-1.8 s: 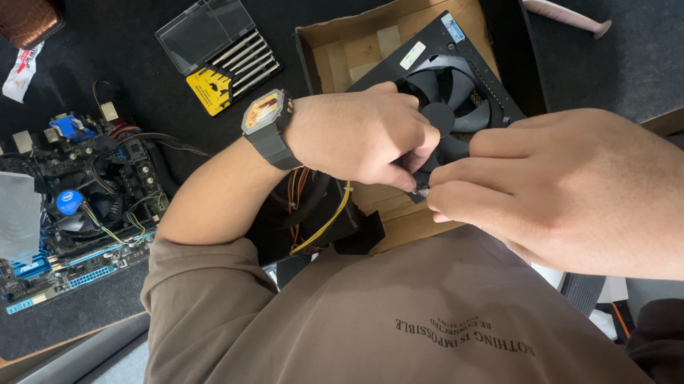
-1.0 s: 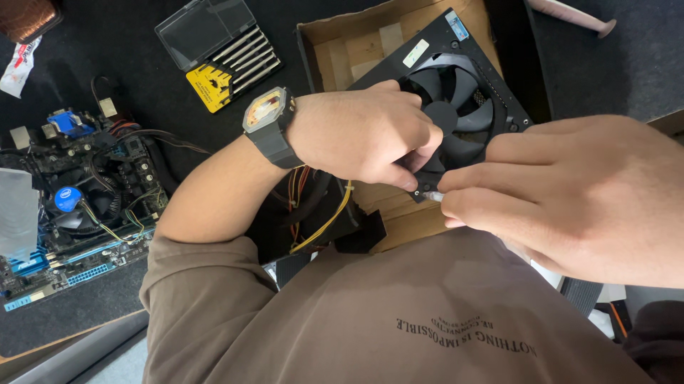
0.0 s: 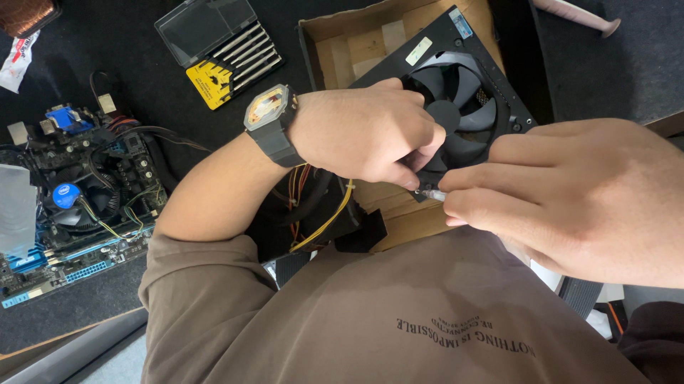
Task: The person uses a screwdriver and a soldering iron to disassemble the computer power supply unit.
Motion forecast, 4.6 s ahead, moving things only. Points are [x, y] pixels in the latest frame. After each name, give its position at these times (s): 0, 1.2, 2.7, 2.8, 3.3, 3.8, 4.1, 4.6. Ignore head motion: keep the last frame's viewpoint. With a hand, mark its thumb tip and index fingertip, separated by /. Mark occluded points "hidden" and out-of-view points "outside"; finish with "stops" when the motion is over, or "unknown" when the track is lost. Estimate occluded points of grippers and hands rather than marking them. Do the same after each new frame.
clear screwdriver with red end: [438, 195] [444, 194] [438, 201] [435, 201] [428, 195] [433, 192] [439, 193] [444, 211]
left hand: [419, 196]/[404, 177] [418, 197]/[403, 178] [418, 198]/[407, 178] [419, 198]/[406, 179] [422, 199]/[408, 176] [417, 196]/[404, 177] [409, 199]/[410, 180] [417, 164]/[414, 181]
right hand: [471, 216]/[469, 211] [478, 223]/[468, 208] [493, 210]/[473, 226] [474, 213]/[467, 221] [438, 228]/[469, 214] [451, 214]/[461, 200] [466, 218]/[464, 200] [481, 264]/[468, 236]

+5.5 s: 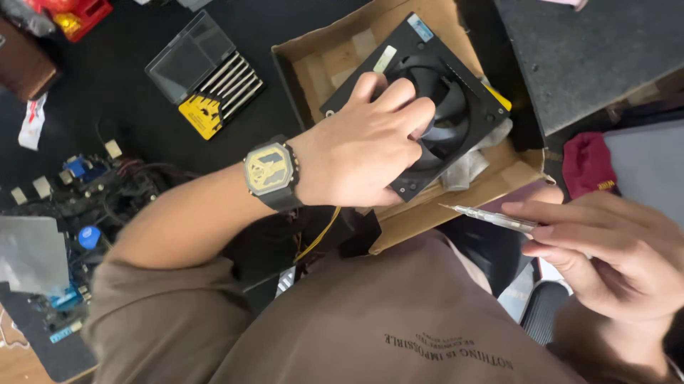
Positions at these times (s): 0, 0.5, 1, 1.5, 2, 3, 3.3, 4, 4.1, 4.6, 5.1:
black power supply unit with fan: [422, 107] [424, 108] [424, 105] [423, 102] [424, 103] [429, 85] [425, 83] [421, 80] [421, 79] [424, 78] [426, 82]
clear screwdriver with red end: [504, 221] [476, 260] [475, 237] [463, 229] [451, 207] hidden hidden hidden hidden hidden hidden
left hand: [390, 191]/[379, 173] [401, 205]/[390, 167] [412, 206]/[394, 164] [419, 202]/[395, 158] [408, 195]/[399, 152] [410, 183]/[407, 138] [413, 177]/[405, 133] [406, 178]/[399, 130] [407, 174]/[396, 127] [417, 169]/[434, 111] [407, 124]/[424, 117]
right hand: [541, 254]/[536, 238] [488, 289]/[500, 286] [483, 267]/[493, 265] [473, 256]/[473, 254] [471, 238]/[465, 235] [434, 219]/[480, 182] [408, 178]/[431, 138] [411, 179]/[421, 141] [412, 182]/[420, 140] [420, 176]/[454, 133] [418, 183]/[463, 134]

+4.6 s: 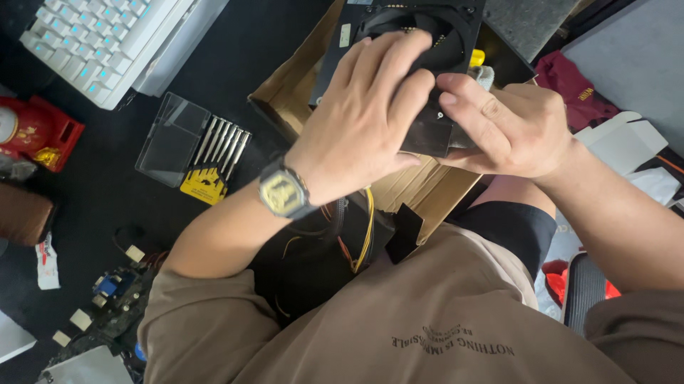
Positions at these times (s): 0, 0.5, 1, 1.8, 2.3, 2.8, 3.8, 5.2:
black power supply unit with fan: [402, 66] [403, 70] [405, 76] [407, 77] stops
left hand: [427, 151]/[426, 90] [406, 112]/[420, 99] [413, 112]/[427, 105] [414, 111]/[427, 106] [412, 110]/[429, 105] [416, 115]/[433, 110] [416, 114]/[430, 113] [417, 128]/[437, 111]
right hand: [435, 155]/[453, 101] [435, 162]/[459, 99] [426, 177]/[467, 110] [544, 102]/[548, 82] [496, 99]/[514, 106] [512, 103]/[511, 117] [462, 145]/[463, 140] [519, 144]/[519, 140]

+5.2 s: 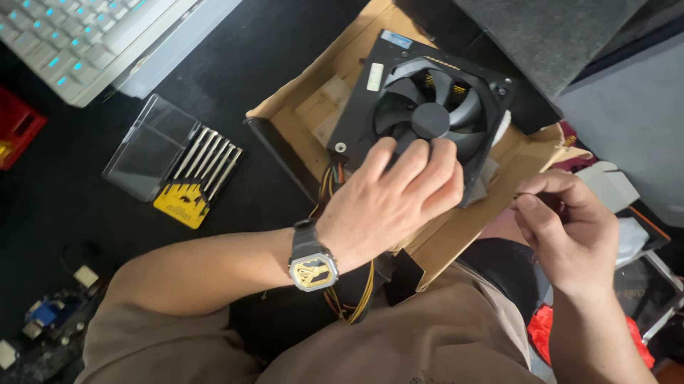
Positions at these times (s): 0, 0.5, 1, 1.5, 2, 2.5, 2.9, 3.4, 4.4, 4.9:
clear screwdriver with red end: hidden hidden hidden hidden hidden hidden [456, 236] [418, 223] [417, 213] [417, 212]
left hand: [429, 177]/[455, 164] [433, 190]/[448, 174] [232, 98]/[220, 97] [179, 210]/[177, 200] [178, 206]/[180, 197] [185, 209]/[183, 200] [189, 215]/[188, 200] [192, 211]/[190, 200] [199, 217]/[194, 215] [211, 216]/[205, 215]
right hand: [528, 201]/[528, 197] [520, 194]/[520, 194] [489, 202]/[493, 201] [440, 265]/[441, 259] [438, 241]/[438, 223] unknown

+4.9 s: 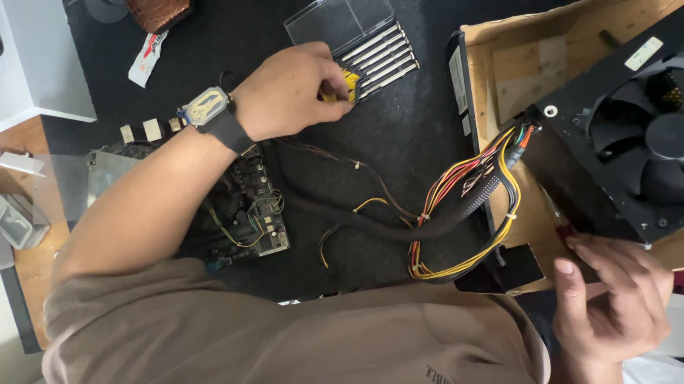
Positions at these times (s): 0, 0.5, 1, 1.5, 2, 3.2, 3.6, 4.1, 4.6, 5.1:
clear screwdriver with red end: [559, 219] [560, 218] [558, 218] [561, 219] hidden [571, 228] stops
silver precision screwdriver: [387, 80] [380, 77] [382, 75] [381, 69] [576, 239] [587, 265] [591, 266] [584, 265] [583, 269] [584, 273]
left hand: [352, 111]/[345, 109] [341, 99]/[335, 95] [341, 88]/[340, 88] [337, 76]/[335, 76] [486, 189]/[481, 196] [518, 298]/[498, 273] [516, 299]/[501, 274] [517, 303]/[503, 274] stops
right hand: [567, 260]/[580, 256] [568, 261]/[578, 255] [559, 259]/[570, 255] [562, 261]/[572, 256] [615, 346]/outside [595, 271]/[594, 271] [600, 272]/[599, 276] [591, 272]/[589, 274] [587, 276]/[586, 275] [589, 281]/[587, 281]

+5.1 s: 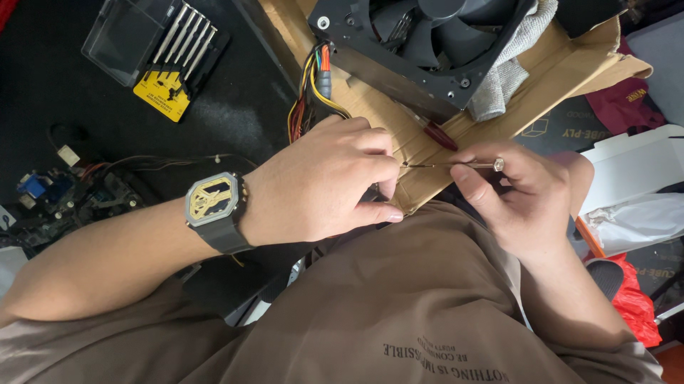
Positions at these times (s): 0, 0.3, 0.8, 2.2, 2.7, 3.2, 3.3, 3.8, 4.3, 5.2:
black power supply unit with fan: [427, 30] [427, 30] [427, 30] [427, 30] [427, 30] outside outside outside stops
silver precision screwdriver: [462, 165] [459, 166] [459, 167] [474, 169] [539, 173] [591, 127] [576, 119] [556, 112] [557, 105] [553, 98]
left hand: [402, 224]/[379, 203] [401, 225]/[380, 202] [401, 225]/[380, 203] [388, 157]/[390, 173] [423, 161]/[413, 169] [465, 81]/[471, 80] [461, 81]/[465, 84] [459, 87]/[462, 87] [457, 89]/[458, 91] [455, 89]/[448, 91]
right hand: [462, 171]/[462, 172] [459, 171]/[458, 170] [458, 171]/[458, 172] [471, 169]/[471, 175] [546, 177]/[546, 173] [599, 130]/[597, 120] [584, 122]/[587, 109] [563, 114]/[566, 104] [564, 109]/[569, 102] [551, 98]/[562, 94]

